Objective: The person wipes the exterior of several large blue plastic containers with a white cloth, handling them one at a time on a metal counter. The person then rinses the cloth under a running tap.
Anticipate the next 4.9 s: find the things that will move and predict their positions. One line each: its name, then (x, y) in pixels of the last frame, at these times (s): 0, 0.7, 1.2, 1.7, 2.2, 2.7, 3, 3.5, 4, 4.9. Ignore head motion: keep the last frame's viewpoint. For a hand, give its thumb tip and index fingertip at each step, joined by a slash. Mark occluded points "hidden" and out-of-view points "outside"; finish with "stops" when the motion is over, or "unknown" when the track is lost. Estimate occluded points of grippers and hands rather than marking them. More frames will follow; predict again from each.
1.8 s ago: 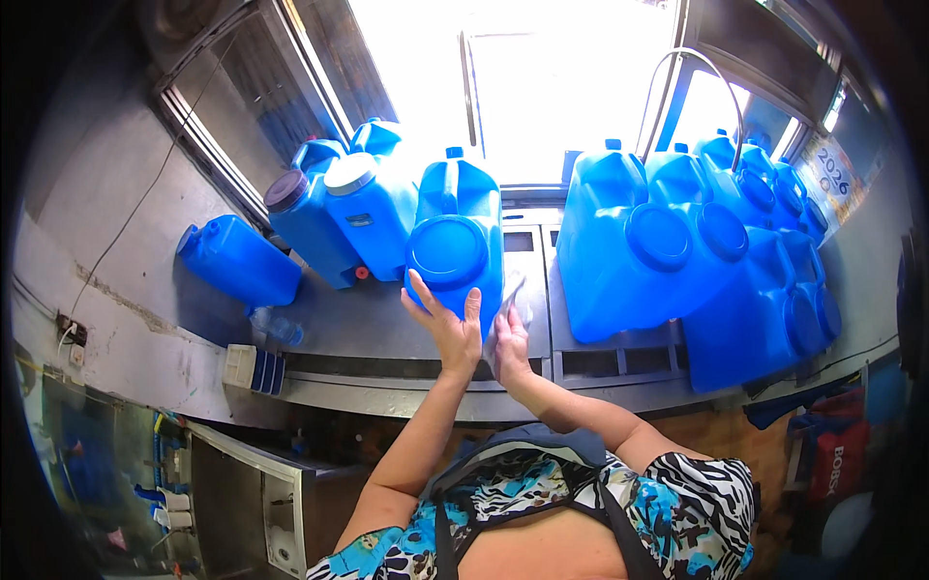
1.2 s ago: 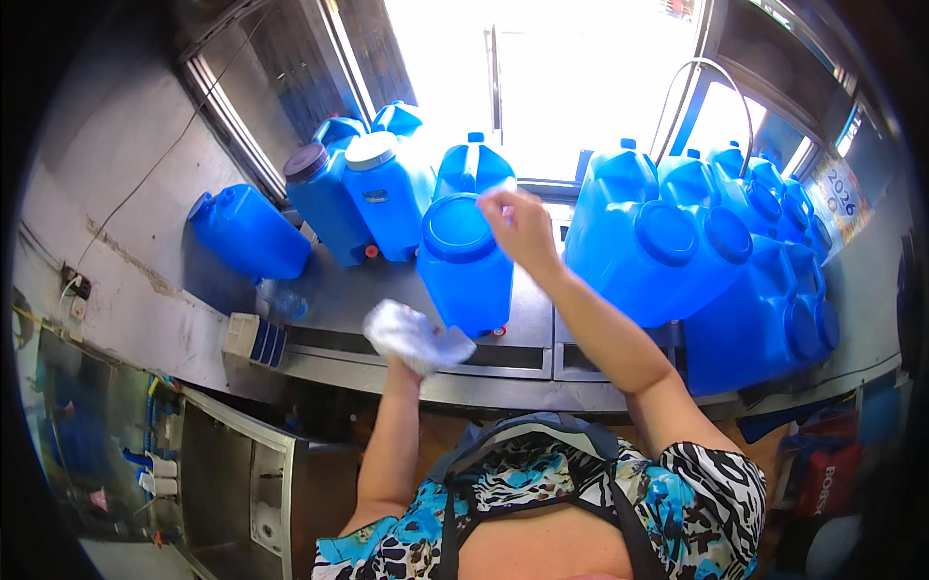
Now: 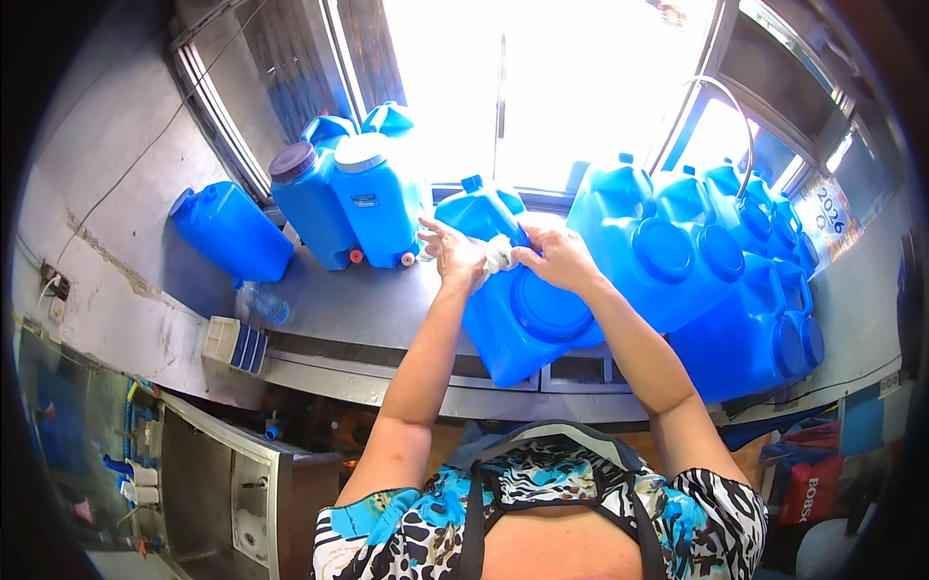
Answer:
large blue plastic container with blue lid: (518, 286) (521, 279) (534, 291) (523, 260) (555, 244) (555, 244) (549, 253) (543, 272) (530, 304) (506, 276)
white cloth: (489, 255) (442, 235) (463, 300) (482, 354) (493, 341) (630, 263) (562, 275) (544, 360) (514, 204) (517, 371)
left hand: (492, 244)/(414, 225) (446, 228)/(448, 214) (465, 246)/(469, 241) (488, 326)/(511, 325) (484, 304)/(516, 304) (556, 313)/(517, 248) (571, 314)/(510, 214) (511, 347)/(444, 238) (469, 409)/(445, 282) (454, 367)/(440, 269)
right hand: (516, 253)/(517, 237) (534, 270)/(537, 235) (576, 302)/(572, 261) (536, 238)/(549, 198) (536, 369)/(529, 327) (635, 240)/(637, 215) (584, 253)/(582, 238) (535, 331)/(529, 336) (520, 185)/(510, 174) (513, 343)/(504, 343)

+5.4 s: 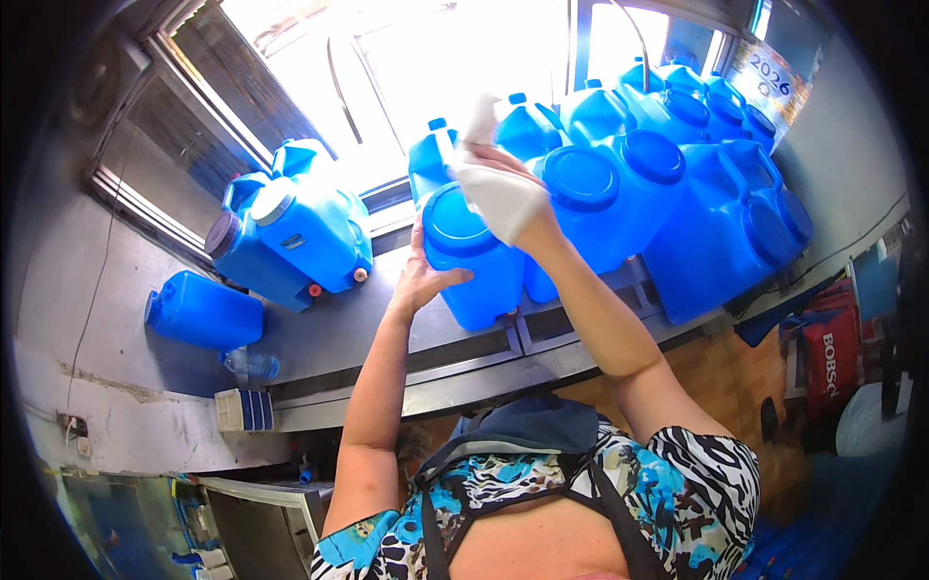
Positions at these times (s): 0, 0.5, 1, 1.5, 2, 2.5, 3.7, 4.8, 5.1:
large blue plastic container with blue lid: (467, 232) (468, 217) (464, 224) (466, 210) (472, 221) stops
white cloth: (496, 186) (497, 229) (511, 207) (462, 214) (521, 339) (474, 340) (382, 333) (416, 377) (369, 461)
left hand: (469, 277)/(423, 216) (474, 262)/(423, 204) (474, 290)/(431, 232) (475, 297)/(436, 262) (456, 311)/(442, 272) (440, 307)/(446, 303) (373, 304)/(381, 314) (388, 400)/(379, 367) (337, 484)/(325, 471)
right hand: (472, 207)/(465, 174) (498, 266)/(484, 246) (512, 234)/(507, 202) (465, 251)/(447, 237) (520, 345)/(507, 340) (458, 335)/(468, 323) (431, 356)/(424, 340) (444, 355)/(419, 368) (378, 446)/(367, 447)

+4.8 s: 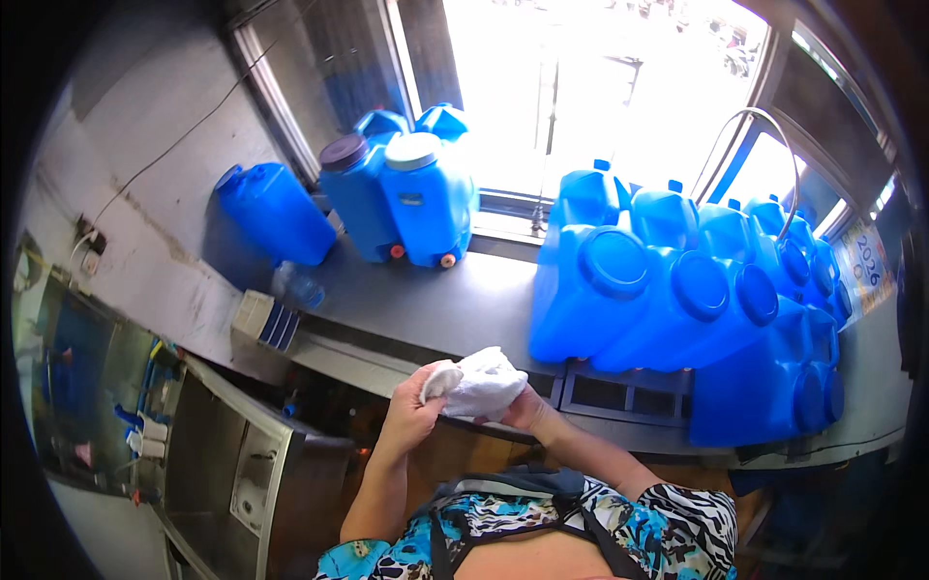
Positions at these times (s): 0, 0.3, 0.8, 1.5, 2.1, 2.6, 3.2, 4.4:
white cloth: (476, 384) (386, 437) (238, 538) (207, 511) (172, 485) (170, 491) (181, 476) (190, 499)
left hand: (450, 395)/(457, 360) (345, 444)/(339, 427) (225, 559)/(216, 551) (251, 525)/(244, 517) (167, 502)/(158, 495) (143, 485)/(145, 487) (163, 472)/(162, 469) (163, 475)/(167, 475)
right hand: (504, 376)/(473, 376) (400, 427)/(386, 422) (237, 516)/(231, 504) (185, 490)/(187, 487) (163, 480)/(162, 468) (140, 465)/(148, 467) (177, 454)/(171, 454) (154, 483)/(157, 480)

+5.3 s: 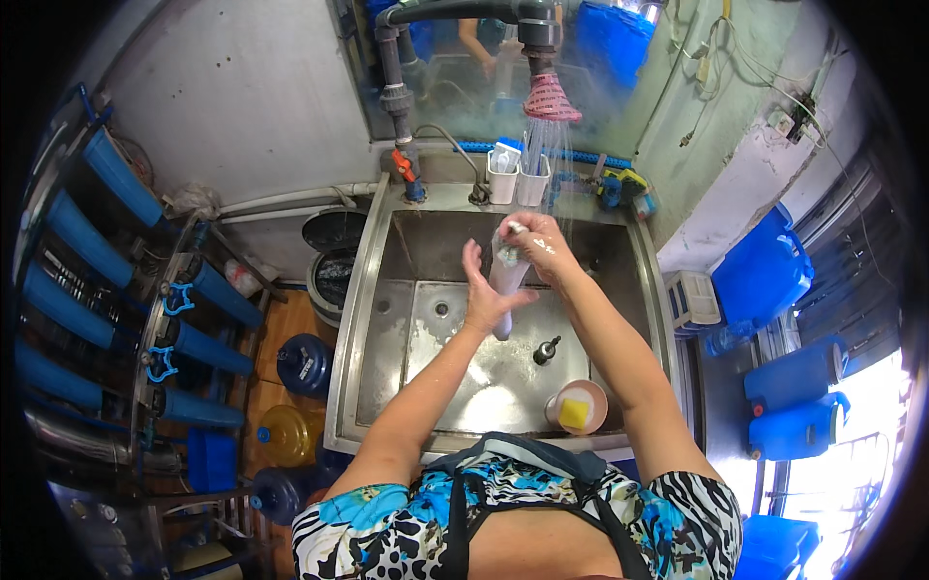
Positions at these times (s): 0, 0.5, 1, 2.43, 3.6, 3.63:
white cloth: (507, 275) (525, 315) (500, 277) hidden hidden hidden
left hand: (527, 291)/(471, 245) (529, 310)/(528, 293) (474, 255)/(500, 257) (523, 273)/(542, 263) (385, 177)/(425, 187) (383, 172)/(422, 183)
right hand: (505, 236)/(501, 233) (538, 283)/(518, 298) (520, 265)/(517, 263) (485, 329)/(482, 327) (559, 396)/(553, 400) (562, 394)/(556, 398)

